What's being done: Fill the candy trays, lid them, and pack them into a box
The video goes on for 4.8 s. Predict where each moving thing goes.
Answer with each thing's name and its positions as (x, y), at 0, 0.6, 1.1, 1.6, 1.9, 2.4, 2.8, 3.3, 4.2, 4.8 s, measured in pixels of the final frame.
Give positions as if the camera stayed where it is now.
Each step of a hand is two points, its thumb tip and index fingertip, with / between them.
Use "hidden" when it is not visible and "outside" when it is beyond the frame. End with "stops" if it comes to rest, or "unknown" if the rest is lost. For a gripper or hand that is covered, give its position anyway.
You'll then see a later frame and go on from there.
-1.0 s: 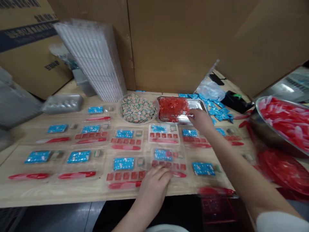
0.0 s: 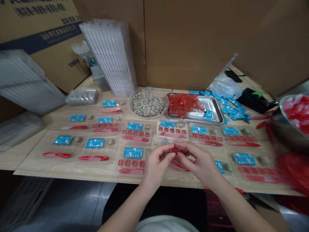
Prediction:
red wrapped candy: (174, 150) (171, 159) (175, 168) (170, 148) (170, 147) (170, 147) hidden hidden hidden hidden
red wrapped candy: hidden hidden hidden hidden hidden (191, 119) (169, 150) (165, 154) (170, 145) hidden
left hand: (174, 154)/(174, 146) (171, 159)/(168, 148) (179, 166)/(175, 162) (168, 168)/(175, 169) (168, 167)/(174, 169) (169, 166)/(175, 166) (171, 154)/(168, 147) (165, 152)/(162, 148) (167, 171)/(173, 167) (168, 171)/(173, 172)
right hand: (180, 154)/(174, 146) (177, 166)/(169, 154) (180, 173)/(173, 165) (169, 148)/(167, 148) (186, 121)/(181, 119) (190, 119)/(186, 116) (172, 156)/(169, 147) (172, 162)/(166, 151) (173, 147)/(171, 135) (165, 147)/(162, 138)

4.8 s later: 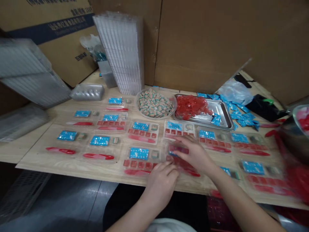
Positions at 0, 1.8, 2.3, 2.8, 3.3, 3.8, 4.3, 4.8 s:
red wrapped candy: hidden hidden (176, 178) (173, 162) (170, 148) hidden hidden hidden

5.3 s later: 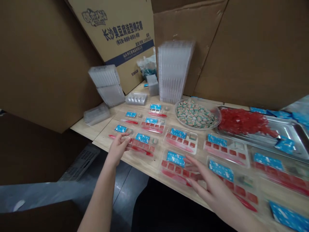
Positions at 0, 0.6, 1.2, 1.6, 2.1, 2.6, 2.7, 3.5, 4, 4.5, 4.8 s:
clear five-slot candy insert: hidden hidden hidden hidden hidden (136, 85) (148, 91) (163, 209) (180, 186) (180, 162) (167, 146)
left hand: (132, 138)/(130, 135) (145, 148)/(145, 141) (141, 103)/(140, 101) unknown
right hand: (190, 178)/(186, 157) (200, 178)/(192, 164) unknown

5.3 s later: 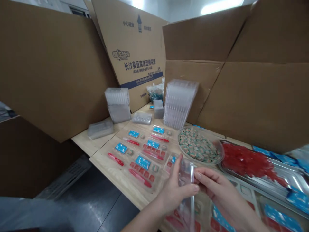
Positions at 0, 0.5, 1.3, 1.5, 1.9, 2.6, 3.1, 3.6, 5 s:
clear five-slot candy insert: (186, 190) (181, 190) (160, 177) (188, 211) outside (238, 229) stops
red wrapped candy: hidden hidden hidden hidden hidden hidden (278, 210) outside outside
left hand: (198, 190)/(181, 157) (191, 185)/(176, 156) (151, 158)/(172, 156) (179, 177)/(187, 163) outside/(212, 203) outside outside outside outside
right hand: (194, 173)/(191, 177) (187, 169)/(185, 174) (207, 179)/(203, 184) (219, 204)/(212, 205) (261, 222)/(250, 213) (257, 176)/(251, 170) (282, 214)/(277, 208) outside outside

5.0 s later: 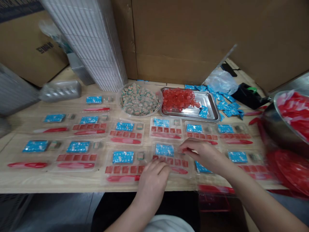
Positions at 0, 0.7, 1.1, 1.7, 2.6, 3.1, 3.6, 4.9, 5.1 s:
red wrapped candy: hidden hidden (182, 108) (169, 149) (165, 155) (166, 155) (162, 153) (174, 150) (176, 148)
left hand: (168, 171)/(173, 171) (168, 171)/(173, 172) (169, 172)/(174, 172) (168, 153)/(169, 143) (159, 156)/(162, 149) (161, 156)/(162, 153) (158, 155)/(165, 147) (166, 172)/(171, 173) (165, 172)/(171, 172)
right hand: (185, 150)/(180, 153) (181, 152)/(178, 153) (183, 109)/(182, 106) (174, 156)/(171, 149) (169, 157)/(164, 155) (169, 155)/(167, 158) (168, 156)/(167, 159) (175, 150)/(171, 147) (176, 114)/(175, 112)

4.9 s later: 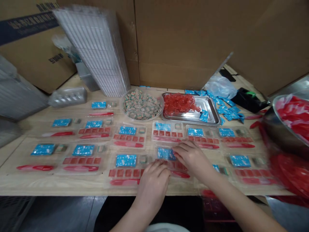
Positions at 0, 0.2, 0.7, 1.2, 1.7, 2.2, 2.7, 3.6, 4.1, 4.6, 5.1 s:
clear five-slot candy insert: (171, 154) (171, 154) (171, 154) (171, 154) (171, 154) (171, 154) (171, 154) (171, 154) (171, 154) (172, 158) (141, 181)
red wrapped candy: hidden hidden hidden (179, 123) (163, 155) (162, 137) (163, 146) (166, 153) (158, 145) hidden hidden
left hand: (169, 175)/(173, 176) (168, 176)/(174, 176) (168, 176)/(171, 177) (169, 177)/(174, 177) (169, 176)/(171, 177) (168, 176)/(172, 178) (167, 176)/(172, 177) (163, 157)/(165, 154) (163, 171)/(166, 166) (159, 168)/(165, 167) (111, 186)/(112, 170)
right hand: (177, 154)/(173, 151) (178, 118)/(177, 117) (172, 149)/(170, 149) (175, 123)/(176, 123) (165, 154)/(166, 159) (165, 138)/(164, 141) (164, 140)/(164, 141) (168, 156)/(169, 154) (160, 144)/(160, 148) (208, 146)/(200, 134) (166, 183)/(157, 169)

